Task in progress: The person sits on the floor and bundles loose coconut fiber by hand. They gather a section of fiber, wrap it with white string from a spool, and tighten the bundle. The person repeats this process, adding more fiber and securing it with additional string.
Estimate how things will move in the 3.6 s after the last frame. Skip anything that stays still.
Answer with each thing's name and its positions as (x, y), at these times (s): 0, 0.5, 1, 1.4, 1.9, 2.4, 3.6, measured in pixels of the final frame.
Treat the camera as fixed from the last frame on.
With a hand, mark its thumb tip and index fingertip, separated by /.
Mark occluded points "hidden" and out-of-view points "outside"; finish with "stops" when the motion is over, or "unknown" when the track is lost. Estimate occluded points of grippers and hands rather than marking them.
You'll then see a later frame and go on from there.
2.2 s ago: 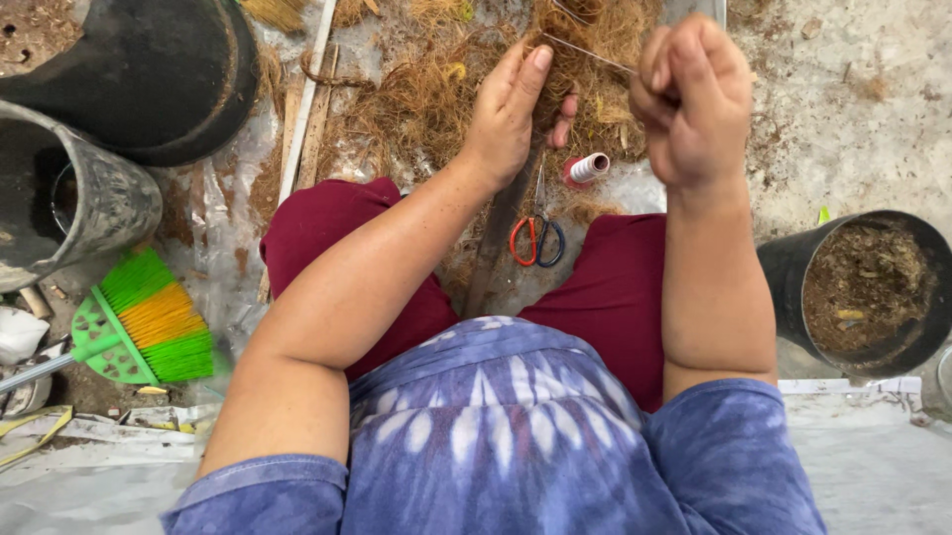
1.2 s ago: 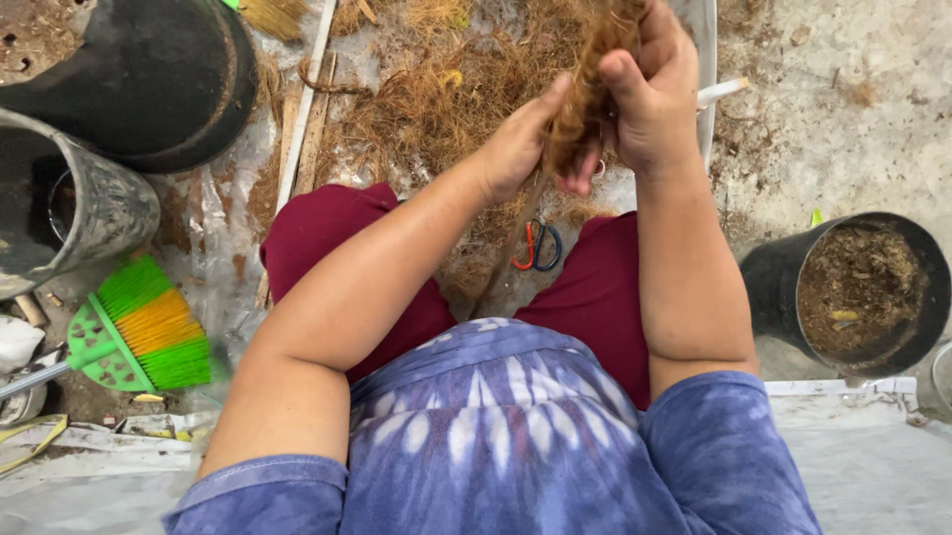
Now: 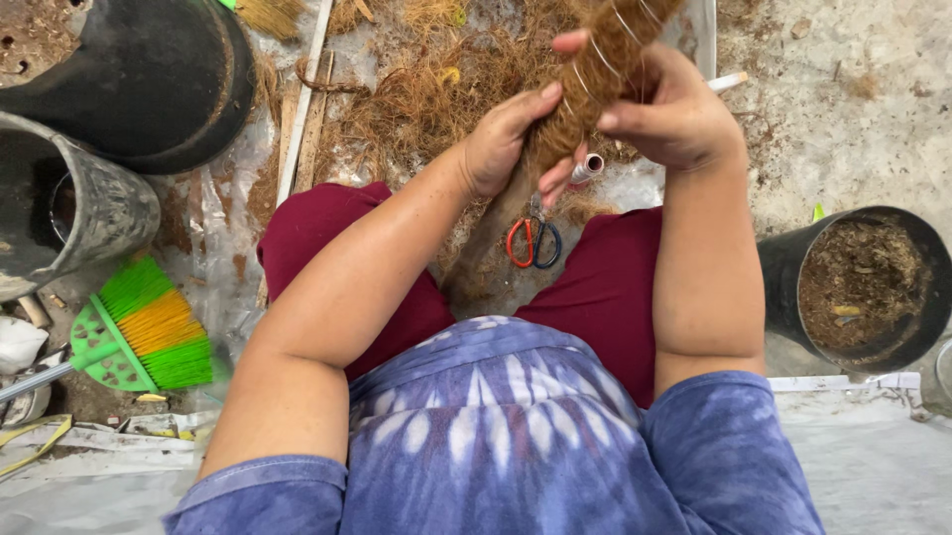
wooden pole wrapped in coconut fiber: (573, 107) (571, 70) (541, 72) (544, 77) (563, 99) (591, 86) (648, 102)
white string: (602, 59) (611, 25) (592, 62) (568, 69) (586, 54) hidden hidden
left hand: (551, 81)/(581, 146) (568, 90)/(578, 58) (546, 66)/(563, 73) (535, 59)/(560, 71) (545, 69)/(579, 127) (567, 72)/(606, 95) unknown
right hand: (602, 123)/(578, 52) (591, 59)/(615, 9) (628, 54)/(642, 62) (585, 77)/(596, 82) (595, 107)/(607, 32) (597, 77)/(623, 15) (633, 118)/(657, 119)

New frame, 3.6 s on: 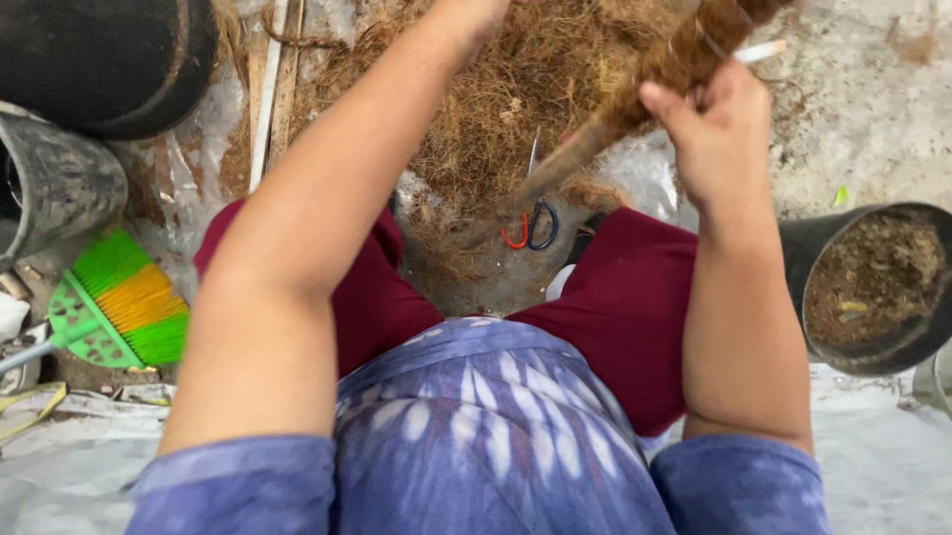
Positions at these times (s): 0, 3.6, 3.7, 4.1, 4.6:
wooden pole wrapped in coconut fiber: (669, 71) (701, 114) (688, 103) (605, 105) (552, 103)
tuft of loose coconut fiber: hidden hidden hidden (451, 64) (488, 114)
right hand: (649, 92)/(679, 92) (637, 178)/(662, 165) (627, 161)/(651, 144) (557, 175)/(569, 150) (526, 167)/(545, 115)

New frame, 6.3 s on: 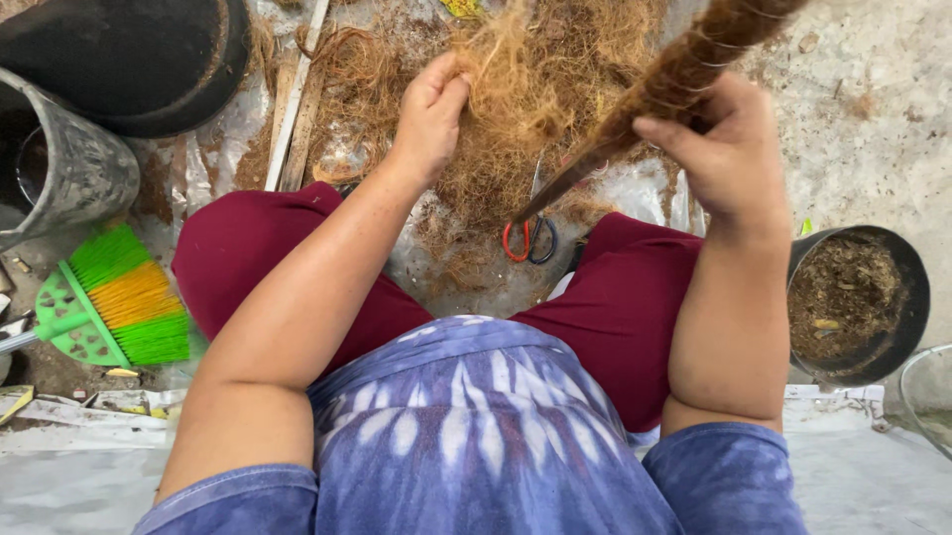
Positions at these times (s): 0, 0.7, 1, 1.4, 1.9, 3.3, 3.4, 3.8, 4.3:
wooden pole wrapped in coconut fiber: (654, 97) (610, 90) (609, 91) (605, 92) (602, 95) (565, 95) (561, 91) (540, 92) (538, 96)
tuft of loose coconut fiber: (509, 77) (565, 108) (568, 110) (560, 128) (558, 112) (561, 127) (561, 127) (549, 128) (540, 125)
white string: hidden hidden hidden hidden hidden (610, 64) (601, 57) (589, 42) (559, 36)
left hand: (467, 75)/(485, 78) (544, 95)/(567, 112) (540, 91)/(570, 103) (529, 111)/(579, 110) (543, 89)/(566, 91) (565, 125)/(575, 101) (560, 119)/(572, 95) (537, 98)/(551, 81) (535, 90)/(550, 57)
right hand: (638, 124)/(646, 113) (636, 82)/(640, 58) (647, 71)/(661, 67) (641, 60)/(645, 36) (630, 87)/(633, 57) (678, 33)/(670, 32) (690, 30)/(677, 22) (604, 88)/(621, 75) (552, 151)/(586, 122)

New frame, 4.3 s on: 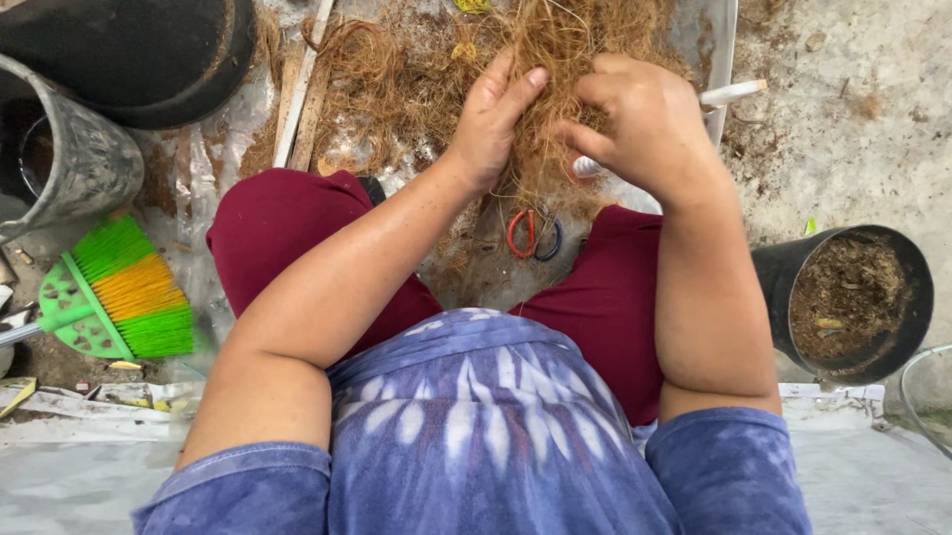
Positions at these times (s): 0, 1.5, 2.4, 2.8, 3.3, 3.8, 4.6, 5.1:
wooden pole wrapped in coconut fiber: (543, 82) (528, 75) (545, 72) (528, 71) (533, 66) (563, 55) (614, 28) outside
tuft of loose coconut fiber: (544, 111) (529, 90) (545, 77) (531, 91) (537, 90) (557, 83) (599, 65) (621, 35)
white string: (565, 18) hidden hidden (569, 16) (563, 20) (589, 7) outside outside
left hand: (540, 75)/(555, 41) (518, 41)/(533, 13) (550, 100)/(525, 52) (493, 42)/(534, 53) (503, 39)/(540, 51) (539, 32)/(576, 59) (574, 101)/(559, 8) (623, 53)/outside
right hand: (556, 139)/(592, 109) (530, 148)/(549, 128) (529, 118)/(560, 121) (593, 58)/(620, 40) (580, 63)/(604, 89) (573, 62)/(606, 85) (621, 5)/(630, 25) outside

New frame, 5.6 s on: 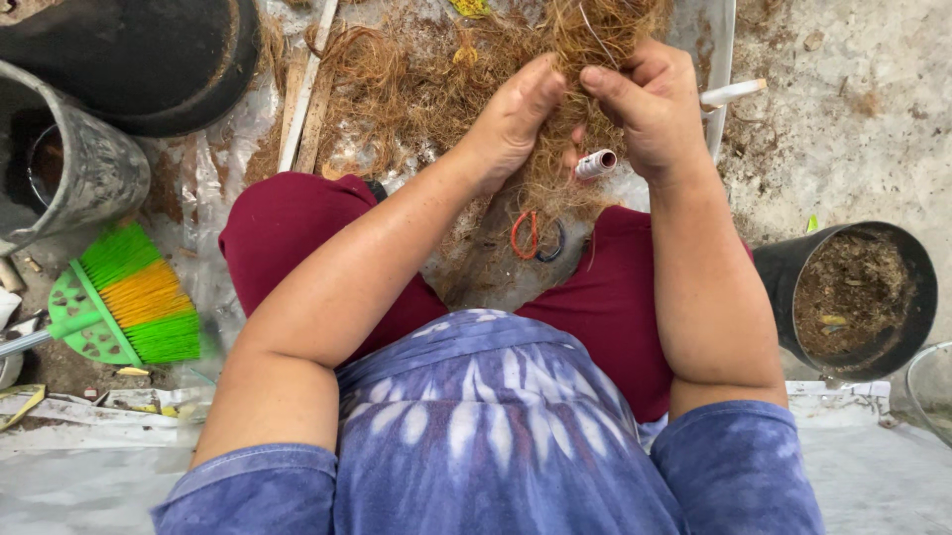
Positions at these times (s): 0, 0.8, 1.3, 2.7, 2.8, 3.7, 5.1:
wooden pole wrapped in coconut fiber: (574, 86) (563, 87) (566, 84) (548, 81) (562, 73) (585, 84) (557, 86)
tuft of loose coconut fiber: (559, 126) (548, 122) (550, 119) (549, 117) (552, 108) (559, 139) (548, 121)
white string: (589, 28) (584, 53) hidden (581, 32) (579, 23) hidden (586, 37)
left hand: (557, 78)/(586, 67) (510, 49)/(580, 55) (532, 64)/(575, 99) (541, 52)/(562, 47) (545, 56)/(571, 64) (552, 67)/(586, 67) (545, 92)/(552, 69)
right hand: (593, 76)/(595, 73) (579, 91)/(578, 89) (578, 95)/(598, 36) (606, 72)/(635, 114) (618, 57)/(638, 101) (601, 80)/(599, 76) (609, 72)/(630, 105)

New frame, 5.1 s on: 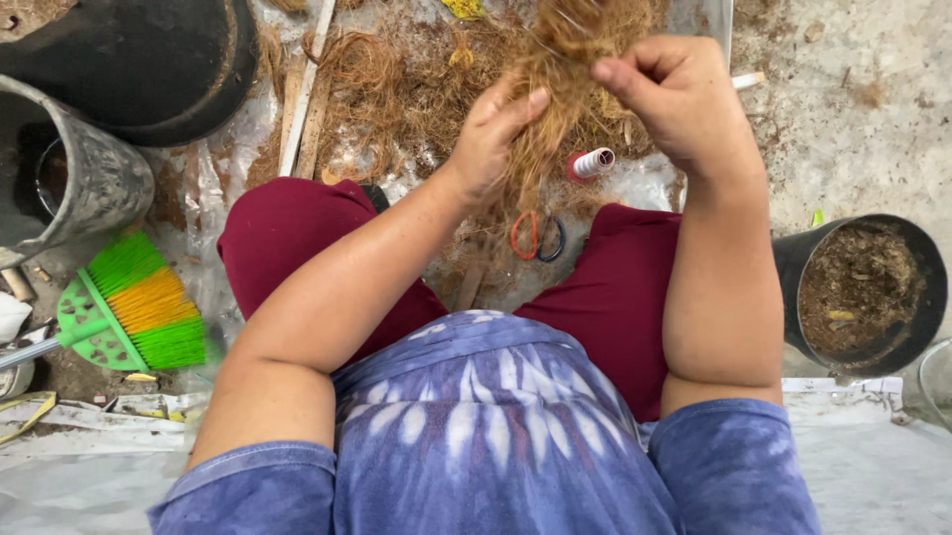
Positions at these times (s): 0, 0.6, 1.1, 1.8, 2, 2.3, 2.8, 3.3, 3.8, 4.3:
wooden pole wrapped in coconut fiber: (550, 86) (578, 89) (569, 90) (547, 87) (545, 86) (546, 84) (566, 92) (573, 81) (569, 87) (576, 91)
tuft of loose coconut fiber: (543, 122) (539, 158) (536, 134) (553, 126) (551, 130) (549, 129) (521, 171) (550, 138) (555, 131) (552, 131)
white string: (577, 37) (603, 25) (594, 43) (583, 66) (567, 70) (574, 61) (597, 40) hidden hidden hidden
left hand: (538, 93)/(545, 70) (547, 115)/(577, 170) (484, 51)/(520, 38) (559, 108)/(564, 81) (554, 94)/(552, 79) (552, 87)/(560, 79) (530, 138)/(549, 176) (534, 75)/(568, 58) (542, 88)/(560, 76) (534, 81)/(554, 59)
right hand: (601, 71)/(624, 102) (591, 117)/(578, 93) (582, 70)/(592, 78) (611, 58)/(618, 52) (592, 86)/(622, 108) (597, 74)/(636, 119) (566, 122)/(543, 98) (592, 78)/(588, 57) (592, 54)/(601, 60) (596, 57)/(612, 72)

